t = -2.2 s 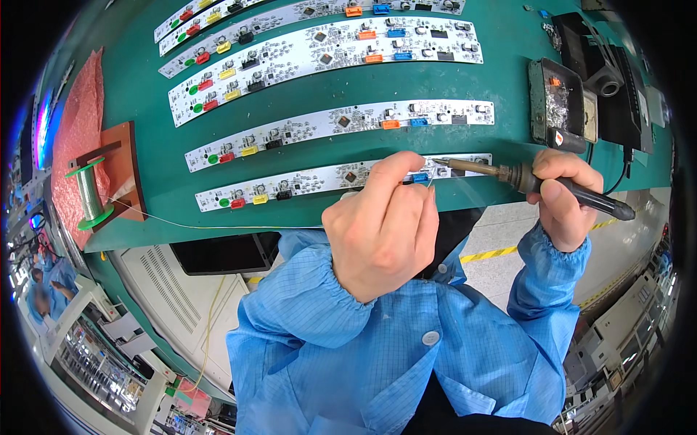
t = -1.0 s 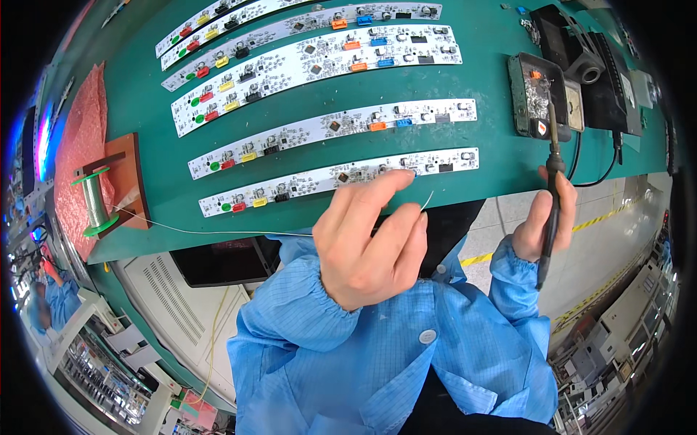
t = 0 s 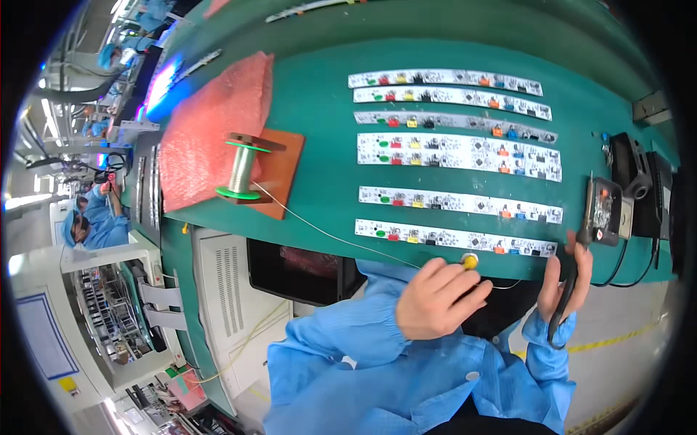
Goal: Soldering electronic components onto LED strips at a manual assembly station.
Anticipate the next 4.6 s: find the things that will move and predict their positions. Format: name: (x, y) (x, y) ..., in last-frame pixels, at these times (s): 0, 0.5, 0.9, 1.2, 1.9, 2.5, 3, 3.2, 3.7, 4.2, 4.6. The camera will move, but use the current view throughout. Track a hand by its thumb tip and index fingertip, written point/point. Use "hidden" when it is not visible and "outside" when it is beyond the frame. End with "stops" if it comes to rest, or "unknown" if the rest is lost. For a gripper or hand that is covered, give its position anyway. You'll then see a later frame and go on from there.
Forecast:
soldering iron: (580, 248) (520, 290) (554, 289) (507, 310) (506, 303) (536, 315) (603, 263) (598, 257) (590, 258) (591, 255) (595, 249)
solder wire: (365, 248) (376, 258) (352, 267) (352, 264) (353, 267) (354, 265) (345, 265) (352, 263) (371, 266) stops
white LED circuit strip: (457, 239) (457, 239) (457, 239) (457, 239) (457, 239) (457, 239) (457, 239) (457, 239) (470, 248) (482, 246) (471, 246)
left hand: (472, 301)/(480, 285) (489, 323)/(493, 316) (460, 279)/(465, 276) (462, 264)/(458, 266) (466, 260)/(463, 259) (468, 270)/(464, 269) (478, 296)/(483, 285) (392, 266)/(383, 267) (337, 231)/(336, 214) (338, 233)/(339, 217) (351, 245)/(351, 228)
right hand: (556, 262)/(576, 243) (493, 312)/(518, 305) (535, 327)/(554, 298) (497, 325)/(502, 317) (497, 315)/(501, 309) (524, 330)/(535, 324) (594, 287)/(608, 266) (585, 278)/(598, 256) (555, 264)/(581, 260) (554, 275)/(590, 261) (570, 265)/(594, 252)

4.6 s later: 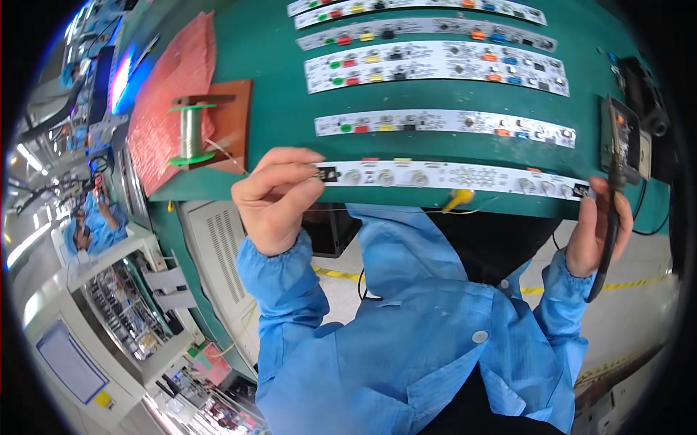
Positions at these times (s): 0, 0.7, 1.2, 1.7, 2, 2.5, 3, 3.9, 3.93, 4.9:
soldering iron: (615, 187) (626, 181) (621, 184) (621, 185) (622, 179) (639, 200) (649, 206) (646, 205) (647, 206) hidden
white LED circuit strip: (463, 176) outside outside stops
white LED circuit strip: outside outside outside outside outside (465, 162) stops
left hand: (315, 189)/(309, 170) outside outside outside outside (464, 177)/(468, 162) (604, 74)/(608, 65) (608, 76)/(609, 73) (609, 75)/(611, 73) (642, 103)/(640, 105)
right hand: (586, 203)/(615, 190) (603, 190)/(624, 174) (597, 209)/(621, 193) (598, 211)/(621, 195) (598, 199)/(624, 185) (614, 213)/(640, 203) (621, 207)/(650, 213) (616, 208)/(647, 216) (616, 208)/(647, 216) unknown

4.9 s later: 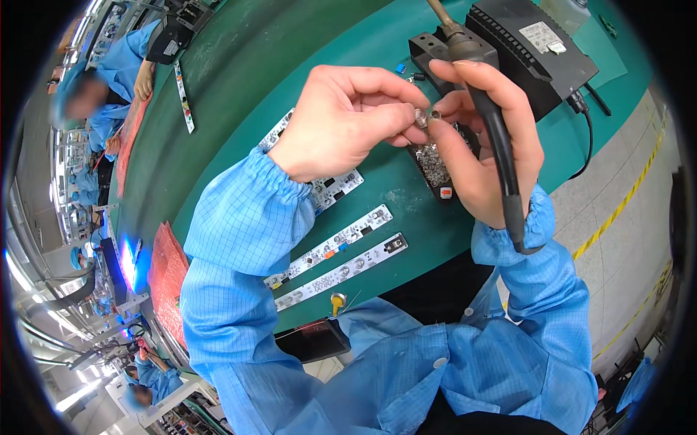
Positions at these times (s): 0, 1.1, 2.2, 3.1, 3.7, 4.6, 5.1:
soldering iron: (479, 82) (433, 65) (552, 89) (425, 206) (433, 206) (428, 213) (427, 213)
small metal spring: (420, 116) (397, 89) (411, 98) (304, 321) (338, 300) (373, 264) (376, 262)
left hand: (413, 109)/(426, 103) (392, 83)/(393, 79) (406, 92)/(406, 87) (299, 323)/(295, 317) (329, 307)/(332, 296) (361, 267)/(375, 255) (366, 267)/(383, 247)
right hand: (435, 122)/(453, 62) (436, 95)/(412, 48) (513, 113)/(535, 69) (420, 247)/(404, 224) (420, 254)/(414, 226) (410, 262)/(410, 233) unknown

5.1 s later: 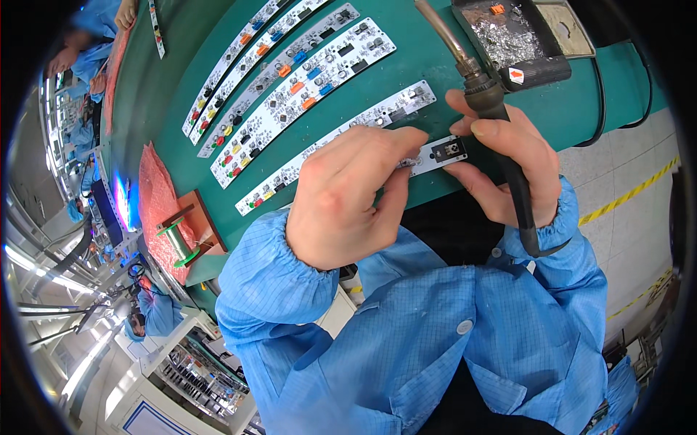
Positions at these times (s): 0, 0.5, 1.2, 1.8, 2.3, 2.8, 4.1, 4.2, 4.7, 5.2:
soldering iron: (488, 100) (487, 99) (486, 97) (486, 96) (482, 96) (478, 104) (445, 218) (474, 207) (537, 143) (520, 149)
solder wire: (218, 250) (218, 250) (218, 250) (218, 250) (218, 250) (218, 250) (252, 277) (263, 274) (270, 252) (284, 246)
white LED circuit strip: (359, 181) (360, 179) (358, 183) (356, 181) (356, 184) (353, 189) (343, 181) stops
left hand: (392, 170)/(422, 139) (395, 169)/(419, 140) (411, 184)/(424, 154) (403, 185)/(412, 154) (405, 181)/(415, 158) (408, 188)/(417, 164) (433, 291)/(426, 283) (446, 282)/(439, 273) (417, 201)/(408, 212) (418, 206)/(410, 219)

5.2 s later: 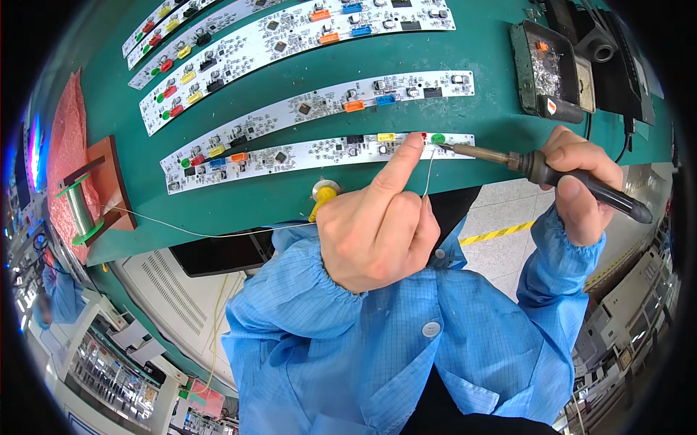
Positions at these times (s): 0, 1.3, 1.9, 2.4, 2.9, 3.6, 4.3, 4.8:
soldering iron: (539, 167) (533, 161) (584, 175) (535, 136) (512, 115) (533, 148) (568, 148) (566, 128)
solder wire: (256, 232) (257, 230) (256, 230) (251, 230) (246, 235) (211, 240) stops
white LED circuit strip: (316, 153) (316, 153) (316, 153) (316, 153) (320, 154) (329, 167) (327, 171) outside
left hand: (408, 198)/(400, 211) (413, 189)/(406, 202) (412, 194)/(406, 204) (411, 197)/(409, 204) (373, 224)/(372, 216) (239, 224)/(225, 199) (281, 206)/(285, 182) unknown
right hand: (562, 194)/(550, 158) (558, 172)/(541, 145) (596, 218)/(597, 176) (482, 171)/(517, 148) (462, 160)/(495, 124) (491, 158)/(518, 157) (502, 162)/(562, 164) (507, 142)/(566, 141)

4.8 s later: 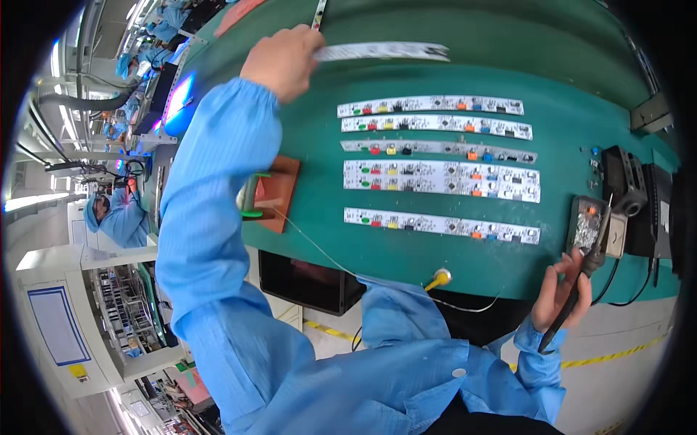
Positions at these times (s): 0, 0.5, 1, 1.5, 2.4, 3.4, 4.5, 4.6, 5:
soldering iron: (589, 266) (581, 283) (582, 302) (578, 293) (557, 235) (617, 284) (608, 279) (582, 261) (542, 244)
solder wire: (359, 276) (359, 276) (359, 276) (359, 276) (371, 278) (386, 260) (414, 262) stops
white LED circuit strip: (343, 51) (247, 51) (265, 50) (263, 48) (284, 52) stops
left hand: (306, 60)/(312, 48) (228, 56)/(231, 50) (249, 53)/(250, 49) (238, 46)/(241, 39) (474, 305)/(484, 293) (489, 280)/(508, 268) (515, 179)/(517, 175) (474, 199)/(483, 189) (433, 225)/(448, 220)
right hand: (552, 273)/(583, 275) (551, 294)/(580, 294) (573, 312)/(579, 292) (570, 305)/(572, 282) (531, 256)/(546, 233) (584, 282)/(615, 290) (569, 275)/(603, 280) (544, 268)/(573, 262) (521, 258)/(528, 247)

